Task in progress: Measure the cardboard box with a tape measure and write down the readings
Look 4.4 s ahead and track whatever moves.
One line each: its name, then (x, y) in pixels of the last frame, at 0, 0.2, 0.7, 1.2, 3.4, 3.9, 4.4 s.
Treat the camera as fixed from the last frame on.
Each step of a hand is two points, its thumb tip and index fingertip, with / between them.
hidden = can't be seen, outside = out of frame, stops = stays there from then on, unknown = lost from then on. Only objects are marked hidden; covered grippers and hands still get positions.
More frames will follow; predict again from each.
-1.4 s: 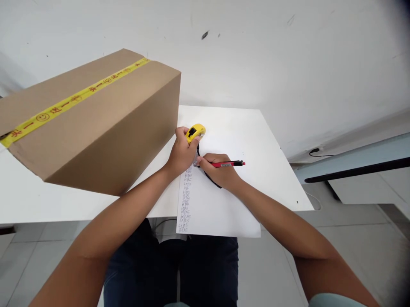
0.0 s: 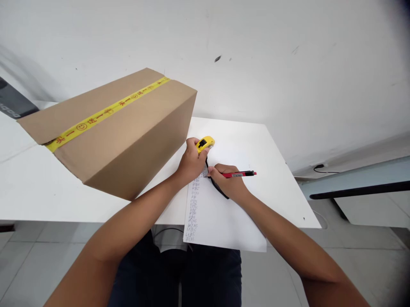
yellow tape measure: (205, 144) (205, 143) (205, 143) (206, 143) outside outside outside
red and black pen: (233, 175) (235, 174) (235, 174) (235, 175) (222, 162) stops
right hand: (209, 168)/(223, 180) (209, 167)/(224, 179) (209, 168)/(225, 179) (210, 168)/(224, 179) outside unknown

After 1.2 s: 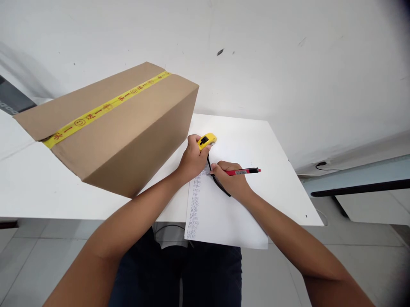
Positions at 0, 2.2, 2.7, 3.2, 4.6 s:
yellow tape measure: (207, 141) outside outside outside hidden
red and black pen: (236, 172) (223, 160) stops
right hand: (211, 165)/(226, 177) outside unknown

